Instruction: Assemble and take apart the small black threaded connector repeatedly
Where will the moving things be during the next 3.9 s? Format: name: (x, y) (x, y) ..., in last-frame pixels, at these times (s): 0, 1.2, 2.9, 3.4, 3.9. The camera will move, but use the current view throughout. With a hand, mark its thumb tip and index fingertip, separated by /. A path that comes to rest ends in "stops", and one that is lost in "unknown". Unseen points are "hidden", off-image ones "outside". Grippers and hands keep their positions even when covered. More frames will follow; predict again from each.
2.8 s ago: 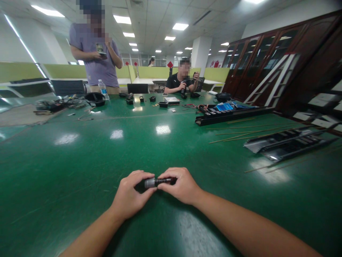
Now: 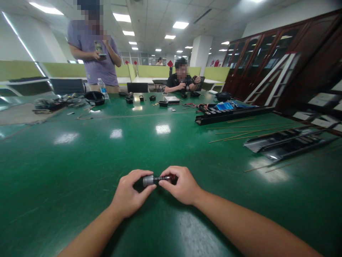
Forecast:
right hand: (160, 182)/(160, 180) (162, 176)/(163, 183) (164, 172)/(163, 184) (164, 175)/(163, 185) (159, 182)/(162, 187)

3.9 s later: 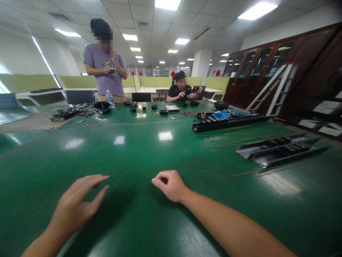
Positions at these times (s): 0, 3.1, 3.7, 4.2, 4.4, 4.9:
black and silver threaded connector: hidden (90, 183) (142, 183) (147, 177) (146, 176) (149, 179)
right hand: (153, 180)/(156, 186) (149, 192)/(150, 191) (159, 180)/(156, 173) (158, 183)/(155, 176) (158, 183)/(154, 177) (157, 186)/(155, 177)

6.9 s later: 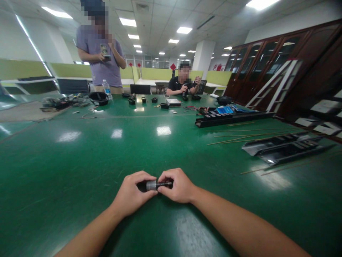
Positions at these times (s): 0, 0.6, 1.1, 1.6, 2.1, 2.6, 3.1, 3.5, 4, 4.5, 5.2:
black and silver threaded connector: (157, 185) (157, 185) (157, 184) (156, 183) (156, 183) (155, 182) (155, 180) (154, 180) (153, 179) (151, 176) (150, 175)
left hand: (157, 191)/(157, 183) (157, 192)/(157, 181) (156, 191)/(157, 181) (155, 188)/(157, 179) (154, 188)/(156, 178) (153, 187)/(156, 177) (153, 185)/(155, 176) (152, 185)/(154, 175) (152, 184)/(154, 174) (150, 182)/(152, 171) (148, 179)/(150, 170)
right hand: (160, 190)/(159, 187) (160, 188)/(160, 187) (160, 188)/(160, 186) (160, 187)/(160, 185) (160, 187)/(161, 185) (160, 186)/(160, 184) (161, 185)/(161, 182) (161, 183)/(161, 182) (161, 182)/(162, 181) (162, 181)/(162, 180) (162, 179)/(164, 179)

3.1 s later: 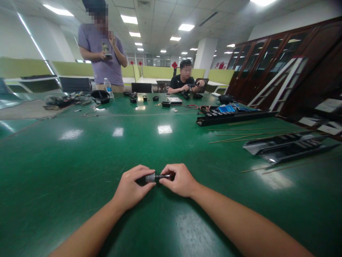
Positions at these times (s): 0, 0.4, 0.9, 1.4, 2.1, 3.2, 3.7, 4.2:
black and silver threaded connector: (156, 177) (155, 177) (154, 175) (152, 173) (151, 172) (119, 161) hidden hidden
left hand: (154, 182)/(156, 173) (153, 182)/(155, 172) (153, 181)/(155, 171) (151, 178)/(153, 168) (149, 176)/(151, 167) (119, 164)/(113, 151) unknown

